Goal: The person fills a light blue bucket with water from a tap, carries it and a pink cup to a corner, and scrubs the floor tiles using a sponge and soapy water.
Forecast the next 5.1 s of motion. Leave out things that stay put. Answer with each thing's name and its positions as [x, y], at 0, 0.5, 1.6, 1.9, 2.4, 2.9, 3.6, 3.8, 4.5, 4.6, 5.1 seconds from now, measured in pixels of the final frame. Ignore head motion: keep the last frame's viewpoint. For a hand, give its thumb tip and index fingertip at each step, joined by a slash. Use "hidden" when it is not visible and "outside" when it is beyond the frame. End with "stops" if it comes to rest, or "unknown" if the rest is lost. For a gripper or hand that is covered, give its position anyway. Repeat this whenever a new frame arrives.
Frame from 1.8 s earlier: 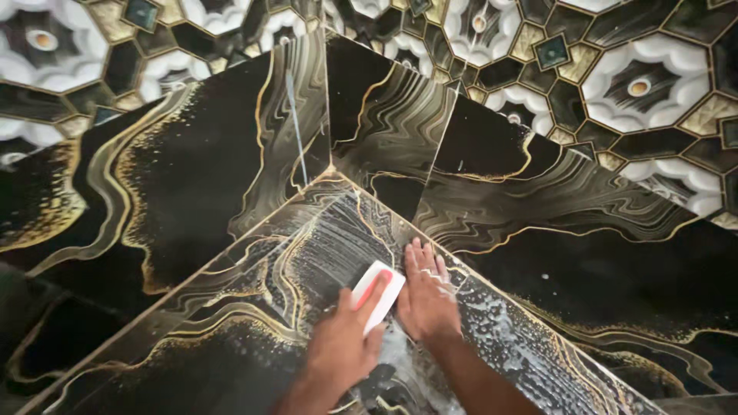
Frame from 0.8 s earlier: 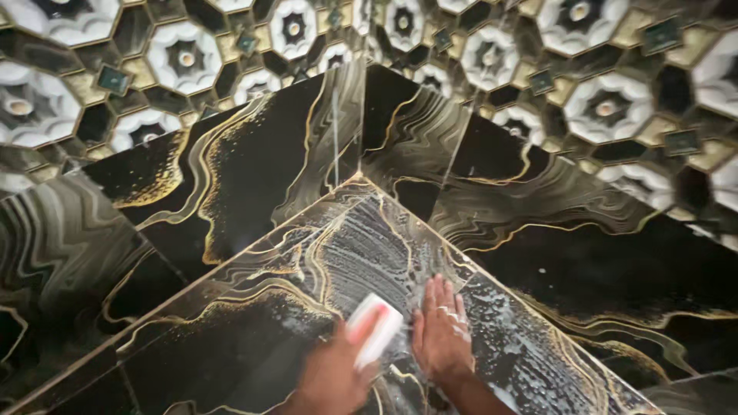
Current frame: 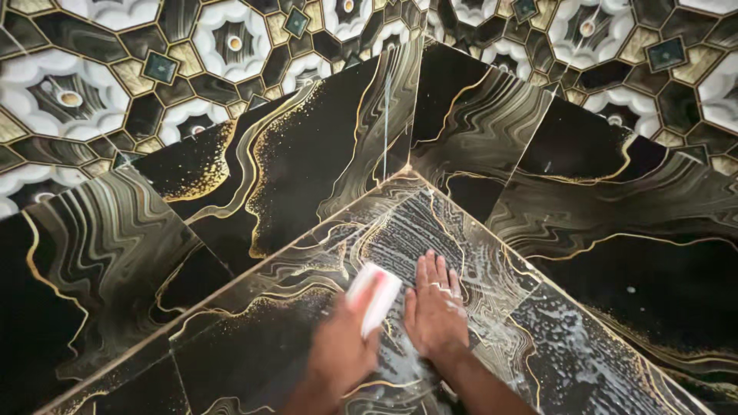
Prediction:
white and red scrub brush: [371, 297] [338, 261] [388, 205] [338, 244] [317, 255] [356, 304] [257, 291] [382, 303] [353, 298] [251, 278] [222, 282]
left hand: [376, 332]/[372, 278] [336, 293]/[338, 245] [385, 230]/[393, 193] [335, 280]/[346, 227] [329, 280]/[321, 238] [354, 332]/[355, 284] [296, 306]/[271, 267] [399, 341]/[394, 293] [345, 326]/[351, 277] [262, 300]/[253, 255] [229, 309]/[234, 258]
right hand: [411, 290]/[427, 255] [425, 280]/[446, 247] [423, 263]/[444, 230] [426, 259]/[446, 227] [420, 275]/[434, 241] [426, 306]/[431, 268] [433, 326]/[442, 290] [428, 323]/[438, 287] [438, 312]/[456, 277] [434, 308]/[452, 273] [389, 296]/[402, 259]

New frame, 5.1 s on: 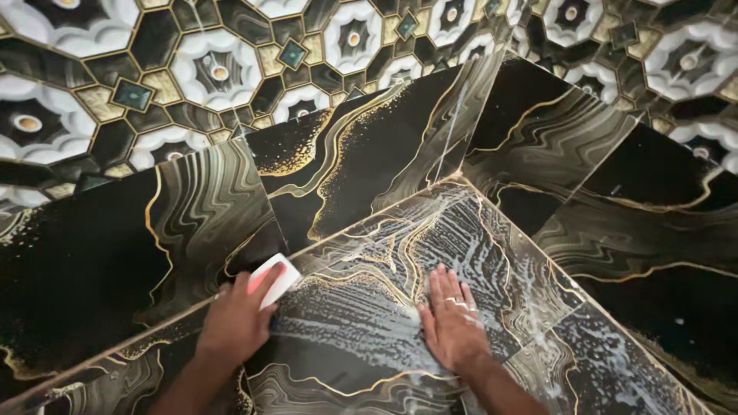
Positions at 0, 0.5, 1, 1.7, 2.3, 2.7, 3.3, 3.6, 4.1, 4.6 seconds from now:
white and red scrub brush: [271, 282] [369, 302] [393, 303] [408, 326] [502, 414] [476, 407] outside [451, 398] [414, 388] [430, 402]
left hand: [276, 308]/[283, 261] [363, 333]/[373, 288] [395, 330]/[395, 283] [428, 362]/[417, 310] outside/[501, 392] outside/[478, 383] outside outside/[450, 369] outside/[409, 367] outside/[424, 375]
right hand: [423, 307]/[438, 271] [458, 333]/[469, 296] [472, 385]/[485, 340] outside/[563, 406] outside outside outside outside outside outside

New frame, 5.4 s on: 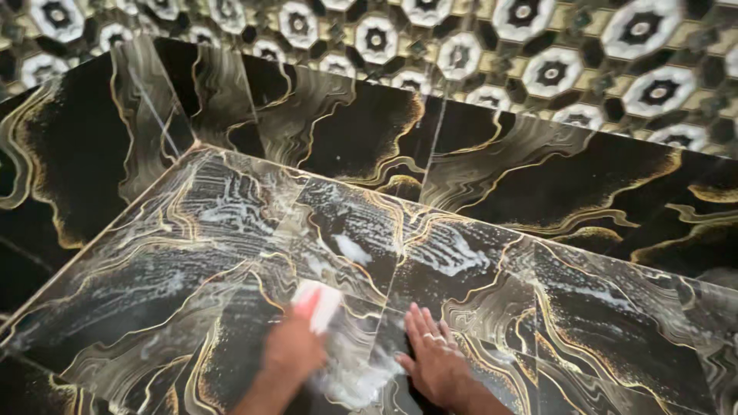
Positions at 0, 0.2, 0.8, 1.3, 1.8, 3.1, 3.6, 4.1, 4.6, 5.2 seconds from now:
white and red scrub brush: [314, 307] [342, 306] [440, 358] [450, 334] [448, 325] [440, 312] [467, 325] [516, 355] [551, 362] [556, 359]
left hand: [324, 336]/[289, 300] [358, 333]/[323, 303] [439, 395]/[418, 349] [464, 366]/[428, 327] [462, 355]/[445, 306] [456, 344]/[442, 292] [479, 356]/[441, 319] [520, 391]/[513, 337] [558, 397]/[527, 344] [563, 393]/[555, 338]
right hand: [398, 353]/[411, 310] [414, 353]/[430, 313] [463, 372]/[467, 327] [479, 371]/[490, 331] [504, 378]/[518, 339] [518, 382]/[534, 340] [535, 388]/[548, 347] [540, 375]/[556, 339] [566, 381]/[583, 348] [597, 399]/[618, 367]

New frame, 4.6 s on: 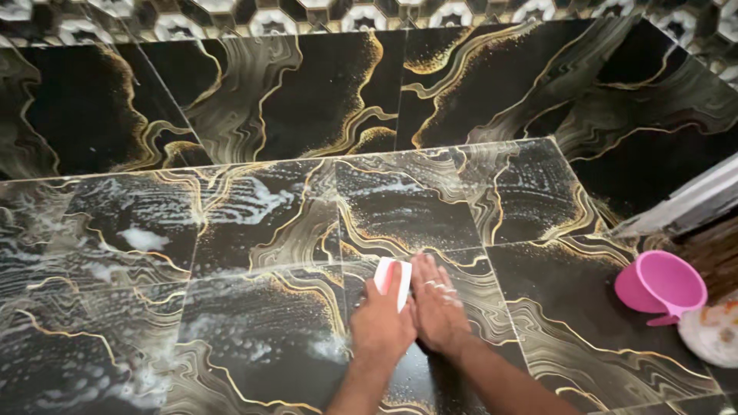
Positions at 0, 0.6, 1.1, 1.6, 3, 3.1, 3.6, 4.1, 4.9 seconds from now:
white and red scrub brush: [391, 284] [392, 280] [393, 264] [403, 266] [498, 288] [447, 253] [465, 231] [466, 211] [527, 240]
left hand: [401, 313]/[369, 276] [402, 308]/[389, 261] [404, 293]/[371, 263] [416, 291]/[384, 258] [505, 313]/[486, 265] [465, 277]/[420, 244] [475, 254]/[447, 223] [493, 237]/[456, 216] [534, 269]/[526, 230]
right hand: [405, 296]/[415, 260] [433, 301]/[447, 265] [450, 301]/[465, 265] [469, 314]/[478, 274] [540, 301]/[554, 268] [547, 302]/[565, 270] [557, 303]/[576, 271] [558, 301]/[580, 272] [570, 293]/[590, 265]

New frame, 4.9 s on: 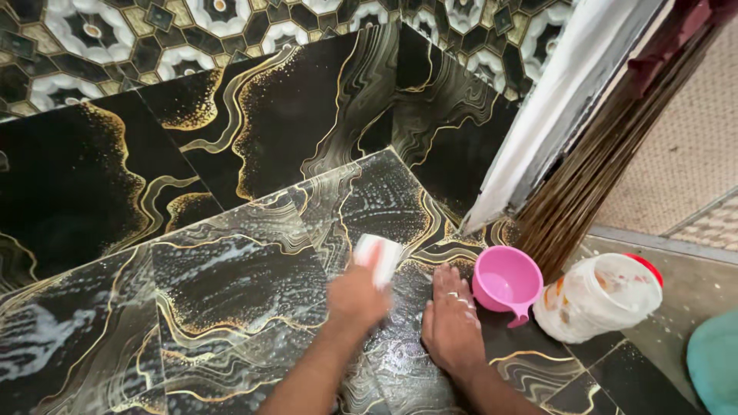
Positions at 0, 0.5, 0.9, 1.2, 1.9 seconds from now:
white and red scrub brush: [376, 261] [341, 289] [349, 307] [287, 251] [305, 313]
pink plastic cup: [506, 281] [487, 273] [457, 278] [393, 284] [443, 282]
left hand: [388, 291]/[374, 250] [367, 320]/[346, 276] [353, 343]/[358, 283] [278, 298]/[302, 227] [326, 342]/[301, 285]
right hand: [428, 306]/[440, 270] [457, 315]/[453, 286] [490, 316]/[468, 297] [411, 276]/[402, 272] [463, 286]/[461, 276]

